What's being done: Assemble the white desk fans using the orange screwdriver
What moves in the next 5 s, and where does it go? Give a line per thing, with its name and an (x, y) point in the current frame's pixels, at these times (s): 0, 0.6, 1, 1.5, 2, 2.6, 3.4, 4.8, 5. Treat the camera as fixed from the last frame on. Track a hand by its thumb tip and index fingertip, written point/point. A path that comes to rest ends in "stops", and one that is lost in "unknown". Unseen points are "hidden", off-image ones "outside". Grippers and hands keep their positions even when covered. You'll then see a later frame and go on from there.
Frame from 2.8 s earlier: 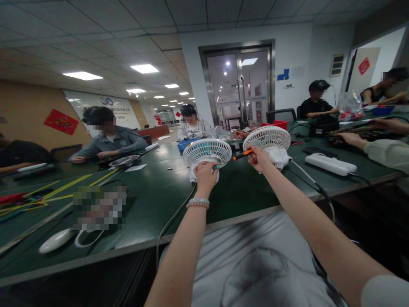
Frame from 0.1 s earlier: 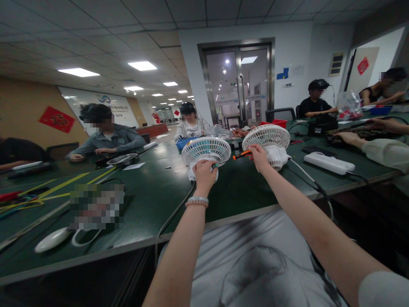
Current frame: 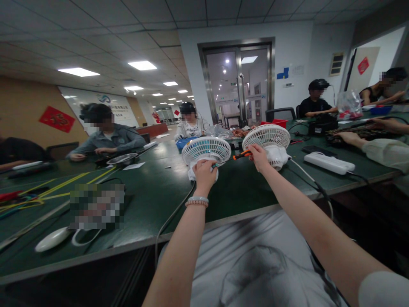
right hand: (249, 146)/(249, 148) (251, 146)/(248, 148) (250, 146)/(248, 147) (252, 147)/(249, 148) (248, 146)/(250, 149) (251, 146)/(247, 146) (249, 146)/(245, 150) (229, 168)/(232, 162) (229, 172)/(230, 171)

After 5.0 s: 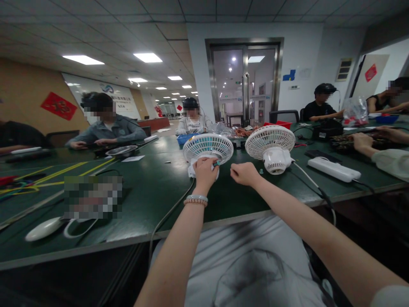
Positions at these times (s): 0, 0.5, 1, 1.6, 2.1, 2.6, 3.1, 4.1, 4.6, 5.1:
white desk fan: (208, 153) (208, 155) (207, 154) (208, 154) (208, 157) (208, 156) (210, 158) (214, 158) stops
left hand: (218, 167)/(218, 161) (217, 167)/(218, 161) (218, 167)/(218, 161) (216, 168)/(217, 160) (194, 166)/(186, 166) (195, 165)/(190, 166) (198, 163)/(187, 159) (207, 160)/(186, 155) (210, 161)/(187, 153) (212, 162)/(188, 152)
right hand: (231, 172)/(232, 171) (227, 185)/(230, 187) (223, 183)/(228, 187) (246, 157)/(244, 156) (227, 159)/(227, 164) (219, 159)/(217, 165) (218, 177)/(217, 171) (219, 178)/(215, 168) (217, 180)/(214, 166) (217, 180)/(214, 168)

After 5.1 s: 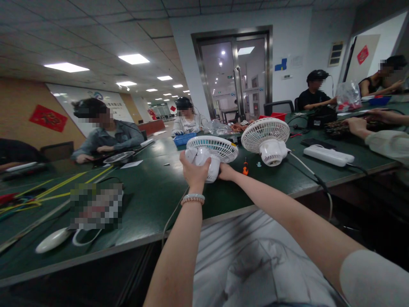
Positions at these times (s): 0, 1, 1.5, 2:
left hand: (208, 160)/(184, 152) (204, 160)/(181, 155) (194, 160)/(180, 162) unknown

